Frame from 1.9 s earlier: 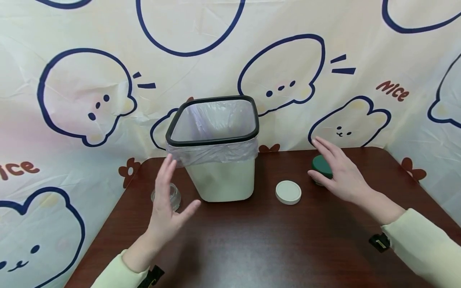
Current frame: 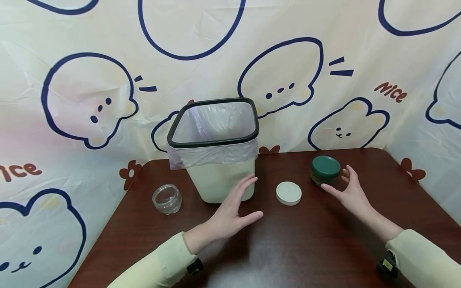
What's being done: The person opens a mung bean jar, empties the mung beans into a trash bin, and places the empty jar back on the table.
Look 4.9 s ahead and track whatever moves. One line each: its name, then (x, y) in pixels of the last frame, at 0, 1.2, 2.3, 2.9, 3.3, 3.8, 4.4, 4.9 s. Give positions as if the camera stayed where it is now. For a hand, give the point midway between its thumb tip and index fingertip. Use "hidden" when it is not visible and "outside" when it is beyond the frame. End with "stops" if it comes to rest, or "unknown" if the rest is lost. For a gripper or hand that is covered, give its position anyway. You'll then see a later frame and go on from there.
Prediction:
clear mung bean jar: (324, 176) (325, 175) (325, 176) (333, 171) (327, 171) (321, 170) (315, 171) (311, 172)
green jar lid: (326, 166) (326, 166) (326, 167) (334, 162) (327, 161) (317, 161) (307, 165) (303, 167)
left hand: (256, 195) (270, 186) (279, 177) (279, 173) (284, 165) (288, 158) (293, 161) (296, 166)
right hand: (332, 173) (323, 171) (322, 171) (330, 165) (323, 165) (315, 166) (306, 170) (304, 172)

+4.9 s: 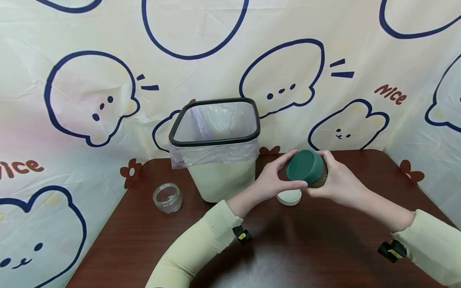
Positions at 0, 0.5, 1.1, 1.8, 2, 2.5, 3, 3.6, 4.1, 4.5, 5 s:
clear mung bean jar: (312, 171) (307, 174) (304, 174) (304, 175) (305, 176) stops
green jar lid: (305, 166) (300, 169) (297, 170) (297, 170) (298, 170) (299, 172) stops
left hand: (297, 166) (295, 170) (295, 168) (293, 169) (293, 169) (292, 172) (295, 171) (290, 172) stops
right hand: (304, 172) (300, 176) (297, 176) (297, 177) (299, 176) (299, 178) stops

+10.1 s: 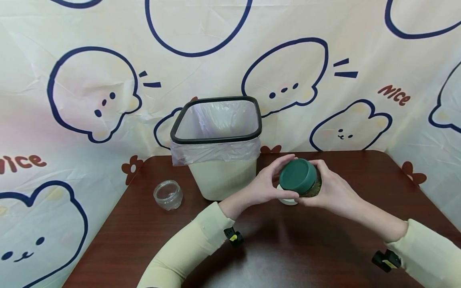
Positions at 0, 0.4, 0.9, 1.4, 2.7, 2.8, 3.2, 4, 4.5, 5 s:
green jar lid: (297, 176) (297, 176) (295, 172) (289, 173) (258, 217) (258, 218) (257, 220) (254, 224) stops
left hand: (291, 174) (292, 174) (291, 171) (286, 172) (257, 216) (256, 218) (255, 220) (252, 223) stops

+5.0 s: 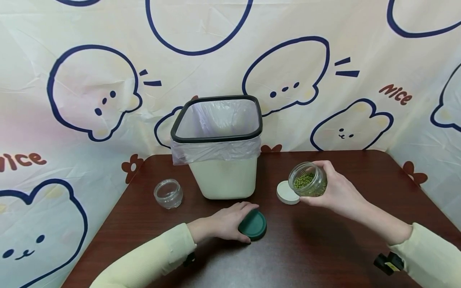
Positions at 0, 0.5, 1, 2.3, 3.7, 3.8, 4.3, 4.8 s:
clear mung bean jar: (308, 180) (309, 179) (309, 179) (306, 170) (280, 98) (275, 95) (244, 79) (217, 82)
left hand: (251, 222) (233, 197) (192, 152) (175, 135) stops
right hand: (302, 181) (303, 180) (303, 179) (300, 171) (273, 102) (269, 98) (238, 81) (210, 84)

